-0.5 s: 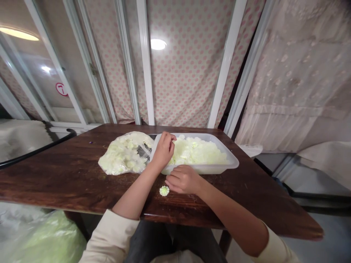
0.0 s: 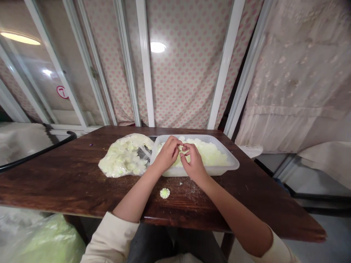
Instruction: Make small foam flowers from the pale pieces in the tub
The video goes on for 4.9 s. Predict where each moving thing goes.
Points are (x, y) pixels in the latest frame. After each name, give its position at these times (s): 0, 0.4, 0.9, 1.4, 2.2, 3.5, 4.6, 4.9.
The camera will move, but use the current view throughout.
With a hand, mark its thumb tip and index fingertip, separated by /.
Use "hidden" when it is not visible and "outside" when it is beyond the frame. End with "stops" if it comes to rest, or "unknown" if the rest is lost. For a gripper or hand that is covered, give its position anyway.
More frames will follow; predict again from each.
layered pale foam flower piece: (181, 148) (182, 148) (183, 148) (183, 150) (184, 151) (189, 148) (187, 148) (186, 151)
left hand: (176, 148)/(183, 146) (179, 149)/(183, 144) (183, 152)/(180, 145) (182, 151)/(175, 146) (184, 148)/(180, 155) (187, 154)/(183, 157) (186, 154)/(187, 145) (185, 149)/(182, 153)
right hand: (182, 154)/(181, 147) (184, 151)/(182, 152) (186, 151)/(187, 154) (187, 151)/(187, 155) (186, 151)/(189, 158) (191, 146)/(194, 154) (190, 146)/(190, 153) (187, 149)/(188, 157)

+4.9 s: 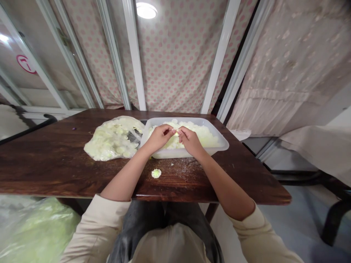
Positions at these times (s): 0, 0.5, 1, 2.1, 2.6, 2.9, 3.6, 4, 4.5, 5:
left hand: (176, 131)/(174, 135) (178, 131)/(170, 139) (178, 132)/(174, 143) (176, 134)/(172, 142) (176, 133)/(172, 142) (176, 134)/(173, 142) (176, 132)/(172, 140) (175, 132)/(179, 129) (176, 132)/(175, 131) (176, 134)/(171, 139)

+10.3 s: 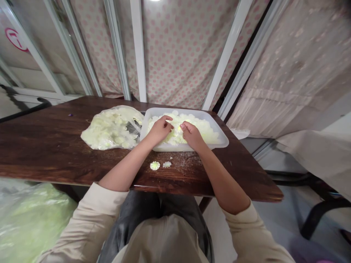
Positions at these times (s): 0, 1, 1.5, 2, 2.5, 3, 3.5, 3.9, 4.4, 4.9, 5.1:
left hand: (172, 126)/(174, 122) (177, 128)/(173, 128) (176, 127)/(178, 129) (182, 126)/(179, 132) (180, 124)/(177, 131) (183, 127)/(178, 134) (178, 123)/(172, 133) (180, 124)/(175, 131) stops
right hand: (181, 124)/(186, 132) (181, 124)/(181, 125) (181, 124)/(178, 131) (182, 124)/(184, 132) (179, 126)/(181, 132) (181, 124)/(181, 131) (176, 128)/(178, 132) (179, 126)/(180, 132) (174, 131)/(181, 135) (176, 129)/(182, 133) (176, 129)/(179, 133)

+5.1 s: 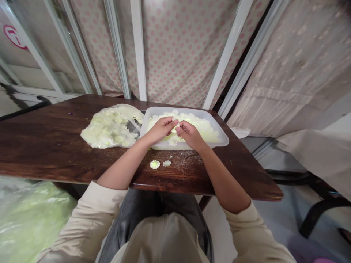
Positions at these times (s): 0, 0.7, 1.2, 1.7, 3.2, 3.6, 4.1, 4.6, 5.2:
layered pale foam flower piece: (175, 129) (178, 130) (180, 128) (178, 130) (182, 124) stops
left hand: (180, 121)/(173, 129) (181, 123)/(177, 131) (180, 122)/(175, 131) (181, 123)/(173, 131) (177, 123)/(169, 115) (176, 125)/(168, 117) (177, 120)/(177, 127) (180, 125)/(174, 129) (173, 117)/(175, 117)
right hand: (176, 128)/(179, 132) (180, 123)/(180, 131) (181, 122)/(182, 130) (180, 124)/(182, 131) (183, 122)/(185, 126) (183, 122)/(185, 126) (181, 124)/(182, 126) (182, 123)/(182, 126) (184, 121)/(185, 126)

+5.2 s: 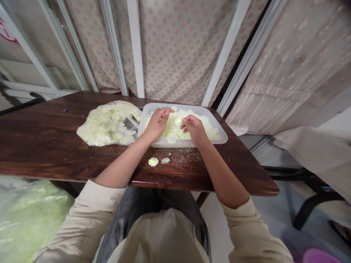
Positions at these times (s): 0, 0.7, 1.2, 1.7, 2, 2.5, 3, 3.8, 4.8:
left hand: (171, 113)/(174, 114) (178, 120)/(172, 125) (176, 116)/(176, 120) (180, 123)/(174, 126) (173, 114)/(170, 118) (179, 120)/(176, 123) (171, 112)/(168, 119) (180, 123)/(173, 126) (167, 110)/(169, 117)
right hand: (183, 118)/(184, 124) (181, 119)/(182, 124) (183, 119)/(184, 123) (181, 119)/(182, 125) (184, 118)/(185, 123) (181, 119)/(183, 124) (183, 118)/(184, 124) (181, 119)/(182, 125) (175, 126)/(175, 118)

